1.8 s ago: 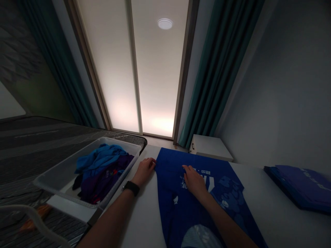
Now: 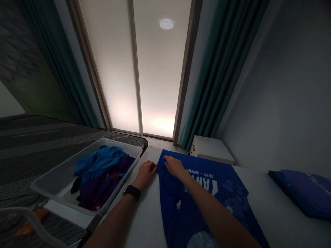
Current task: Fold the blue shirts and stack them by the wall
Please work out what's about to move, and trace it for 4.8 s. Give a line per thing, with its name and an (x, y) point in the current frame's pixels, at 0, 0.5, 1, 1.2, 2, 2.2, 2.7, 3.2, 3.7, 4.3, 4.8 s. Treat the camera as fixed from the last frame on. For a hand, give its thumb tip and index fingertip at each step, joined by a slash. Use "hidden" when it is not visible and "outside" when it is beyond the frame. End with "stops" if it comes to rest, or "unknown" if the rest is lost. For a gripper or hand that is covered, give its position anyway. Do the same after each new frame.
blue marathon T-shirt with white lettering: (201, 192) (201, 193) (201, 195) (202, 196) (204, 198) (203, 198) (203, 198) (202, 198) (203, 198) (203, 198) (200, 195)
left hand: (156, 167)/(156, 170) (156, 168)/(156, 169) (176, 190)/(172, 191) (181, 213)/(177, 207) (166, 228)/(169, 225) (159, 231)/(163, 230) (165, 220)/(167, 220) (151, 223)/(154, 225) (157, 210)/(155, 211) (157, 227)/(157, 228) (155, 226)/(158, 223)
right hand: (165, 163)/(164, 159) (183, 169)/(181, 163) (182, 191)/(179, 178) (182, 191)/(179, 178) unknown

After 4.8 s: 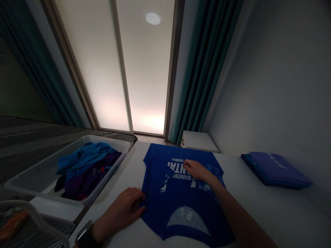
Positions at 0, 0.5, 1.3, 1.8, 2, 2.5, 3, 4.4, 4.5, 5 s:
left hand: (142, 207)/(144, 205) (138, 203)/(141, 208) (160, 184)/(166, 173) (168, 183)/(173, 172) (165, 180)/(171, 175) (159, 171)/(164, 168) (145, 160)/(146, 156) (148, 163)/(146, 160) (147, 163)/(146, 160) (150, 169)/(153, 160)
right hand: (185, 165)/(183, 168) (174, 171)/(175, 173) (193, 166)/(187, 165) (203, 169)/(196, 164) (218, 166)/(211, 161) (206, 170)/(201, 165) (181, 185)/(175, 174) (154, 156)/(153, 151) (156, 155)/(154, 150) (154, 164)/(150, 157)

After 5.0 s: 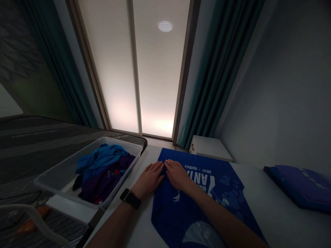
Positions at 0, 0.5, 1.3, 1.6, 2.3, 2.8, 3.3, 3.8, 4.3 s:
left hand: (163, 175)/(166, 166) (164, 181)/(164, 168) (163, 177)/(164, 168) (161, 177)/(163, 168) (162, 177)/(163, 167) (162, 177)/(163, 167) (163, 176)/(163, 168) (162, 176)/(163, 168) (169, 190)/(170, 175)
right hand: (167, 170)/(163, 162) (165, 174)/(164, 163) (165, 176)/(163, 165) (167, 177)/(166, 165) (183, 180)/(185, 184) (185, 180)/(182, 175) (186, 180)/(183, 180) (186, 179)/(185, 180) (188, 178)/(186, 180)

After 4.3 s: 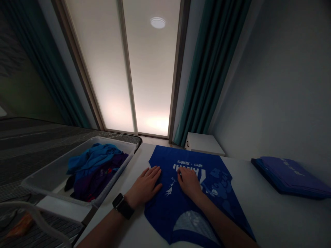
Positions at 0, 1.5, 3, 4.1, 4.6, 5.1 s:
left hand: (162, 185)/(163, 171) (141, 223)/(154, 203) (137, 227)/(152, 202) (153, 161)/(153, 161) stops
right hand: (180, 173)/(178, 175) (152, 179)/(151, 167) (155, 169)/(158, 159) (157, 170)/(159, 160) (169, 160)/(165, 158) (160, 159)/(161, 157)

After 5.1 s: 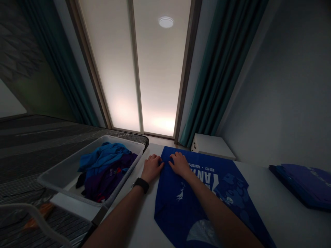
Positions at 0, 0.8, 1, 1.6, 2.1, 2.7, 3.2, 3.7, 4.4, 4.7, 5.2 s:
left hand: (163, 163)/(162, 163) (163, 163)/(162, 163) (164, 164)/(162, 163) (163, 161)/(162, 163) (163, 164)/(166, 161) (170, 177)/(169, 165) (168, 183)/(169, 169) (158, 215)/(167, 188) (158, 217)/(170, 203) (188, 208)/(198, 198) (217, 220)/(223, 205)
right hand: (170, 161)/(170, 158) (172, 161)/(172, 160) (171, 162)/(170, 157) (171, 159)/(170, 156) (173, 160)/(171, 155) (172, 161)/(167, 160) (171, 163)/(168, 162) (171, 164)/(168, 163) (194, 177)/(188, 169) (220, 182)/(212, 175) (219, 188)/(214, 187)

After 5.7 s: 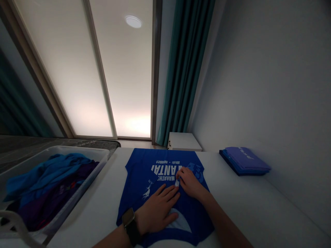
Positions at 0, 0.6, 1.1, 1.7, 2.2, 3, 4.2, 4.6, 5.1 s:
blue marathon T-shirt with white lettering: (166, 178) (166, 178) (166, 178) (166, 179) (166, 179) (165, 179) (166, 181) (166, 188) (165, 187)
right hand: (182, 179)/(177, 180) (179, 176)/(176, 178) (184, 179)/(180, 170) (186, 178)/(181, 169) (198, 197)/(193, 180) (194, 179)/(195, 168) (172, 205)/(173, 182) (171, 215)/(172, 189) (173, 179)/(174, 167)

